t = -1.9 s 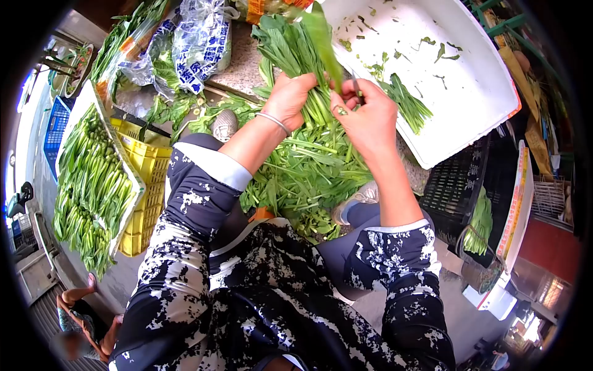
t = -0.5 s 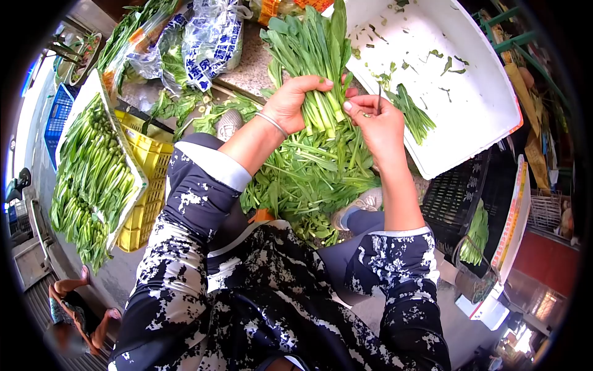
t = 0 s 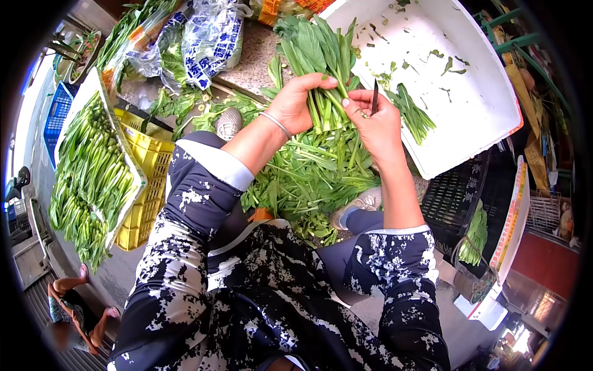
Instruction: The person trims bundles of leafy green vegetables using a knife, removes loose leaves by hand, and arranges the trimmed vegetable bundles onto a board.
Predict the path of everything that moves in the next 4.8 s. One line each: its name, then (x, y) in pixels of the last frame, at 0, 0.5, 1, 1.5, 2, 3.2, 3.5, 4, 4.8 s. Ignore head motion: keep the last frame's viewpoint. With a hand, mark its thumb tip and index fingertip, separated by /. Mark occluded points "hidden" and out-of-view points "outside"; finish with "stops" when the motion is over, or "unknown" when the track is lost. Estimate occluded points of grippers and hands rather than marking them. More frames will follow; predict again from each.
bunch of leafy green vegetables: (321, 72) (318, 70) (325, 67) (321, 67) (322, 66) (304, 65) (311, 67) (298, 63) (332, 70)
small knife with red handle: (374, 100) (375, 102) (387, 108) (387, 106) (384, 101) (377, 109) (371, 101) (388, 102) (378, 102)
left hand: (331, 78)/(336, 79) (329, 78)/(345, 79) (306, 82)/(343, 74) (319, 72)/(341, 69) (337, 83)/(349, 81) (319, 69)/(327, 68) (330, 75)/(337, 75) (318, 63)/(322, 66) (328, 93)/(335, 76)
right hand: (342, 104)/(350, 98) (342, 97)/(351, 95) (368, 89)/(363, 96) (353, 93)/(366, 87) (365, 87)/(359, 92) (348, 99)/(355, 92) (344, 101)/(352, 98) (368, 92)/(368, 97) (365, 94)/(363, 89)

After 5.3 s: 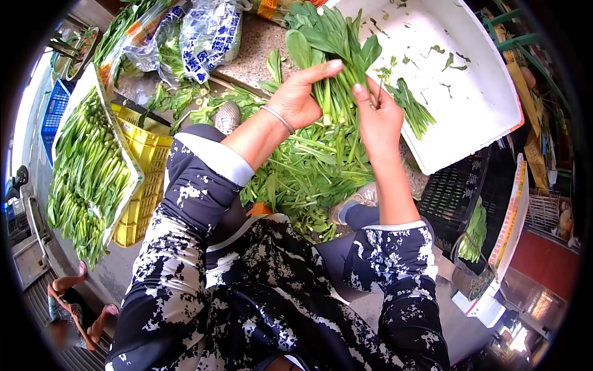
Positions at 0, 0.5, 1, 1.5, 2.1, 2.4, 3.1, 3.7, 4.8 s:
bunch of leafy green vegetables: (334, 59) (329, 63) (311, 50) (317, 43) (316, 40) (320, 43) (325, 41) (332, 164) (347, 97)
small knife with red handle: (378, 96) (381, 100) (407, 107) (402, 93) (400, 88) (404, 82) (390, 88) (420, 119) hidden
left hand: (331, 67)/(343, 62) (323, 67)/(344, 64) (323, 46)/(342, 43) (334, 45)/(344, 45) (337, 43)/(351, 43) (341, 47)/(351, 48) (373, 76)/(363, 59) (372, 102)/(373, 121) (353, 113)/(356, 73)
right hand: (361, 84)/(363, 81) (366, 84)/(371, 81) (414, 83)/(396, 75) (419, 74)/(406, 70) (412, 73)/(400, 70) (404, 65)/(387, 63) (383, 69)/(368, 69) (395, 112)/(390, 117) (396, 115)/(386, 104)

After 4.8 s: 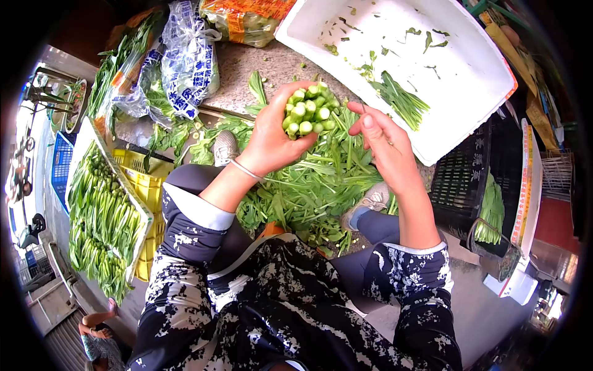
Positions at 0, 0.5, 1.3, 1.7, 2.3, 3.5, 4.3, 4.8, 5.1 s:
bunch of leafy green vegetables: (309, 113) (309, 114) (308, 110) (311, 110) (313, 116) (323, 134) (293, 188) stops
small knife with red handle: hidden (353, 141) (359, 108) (332, 135) (342, 131) (368, 110) (377, 125) (387, 135) (370, 143)
left hand: (320, 127)/(311, 87) (311, 128)/(314, 86) (299, 118)/(306, 81) (298, 114)/(310, 81) (300, 117)/(313, 89) (315, 147)/(327, 113) (321, 173)/(352, 154) (326, 189)/(346, 179) (323, 190)/(345, 170)
right hand: (360, 120)/(352, 109) (338, 152)/(340, 109) (350, 126)/(359, 97) (323, 142)/(336, 104) (333, 134)/(333, 111) (362, 117)/(364, 101) (358, 127)/(359, 130) (367, 145)/(367, 141) (346, 165)/(346, 156)

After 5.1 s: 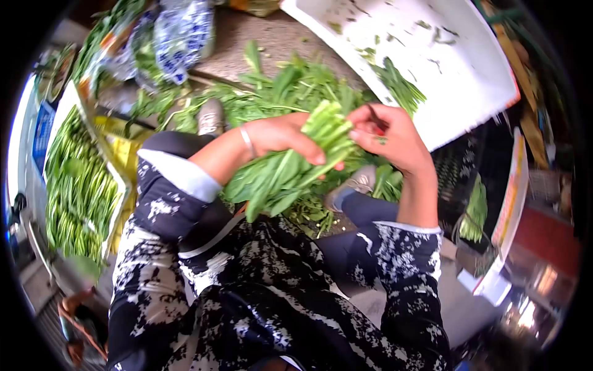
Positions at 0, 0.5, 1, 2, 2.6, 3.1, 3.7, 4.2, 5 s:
bunch of leafy green vegetables: (292, 160) (306, 142) (300, 134) (290, 141) (142, 101) (64, 268) (59, 247) (65, 253) (61, 261)
small knife with red handle: (377, 120) (393, 119) (367, 116) (369, 109) (377, 85) hidden hidden hidden hidden
left hand: (324, 163)/(346, 144) (339, 135)/(359, 116) (333, 129)/(346, 103) (328, 128)/(341, 99) (133, 69)/(129, 32) (62, 255)/(51, 244) (67, 246)/(47, 237) (76, 251)/(68, 248) (70, 257)/(66, 258)
right hand: (351, 138)/(350, 129) (358, 121)/(358, 105) (363, 126)/(354, 90) (368, 98)/(366, 84) (379, 38)/(375, 26) (329, 69)/(328, 70) (342, 100)/(346, 113) (316, 102)/(323, 115) (305, 114)/(310, 111)

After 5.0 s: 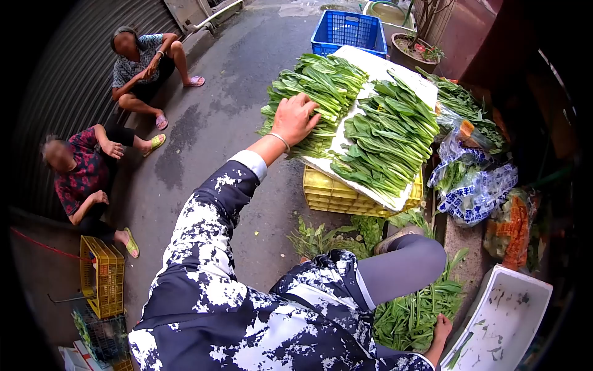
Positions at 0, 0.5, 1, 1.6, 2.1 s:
bunch of leafy green vegetables: (310, 96) (318, 95) (319, 94) stops
left hand: (318, 115)/(316, 107) (300, 83)/(296, 83) (302, 76)/(296, 80) (295, 86)/(294, 76) (313, 69)/(309, 62)

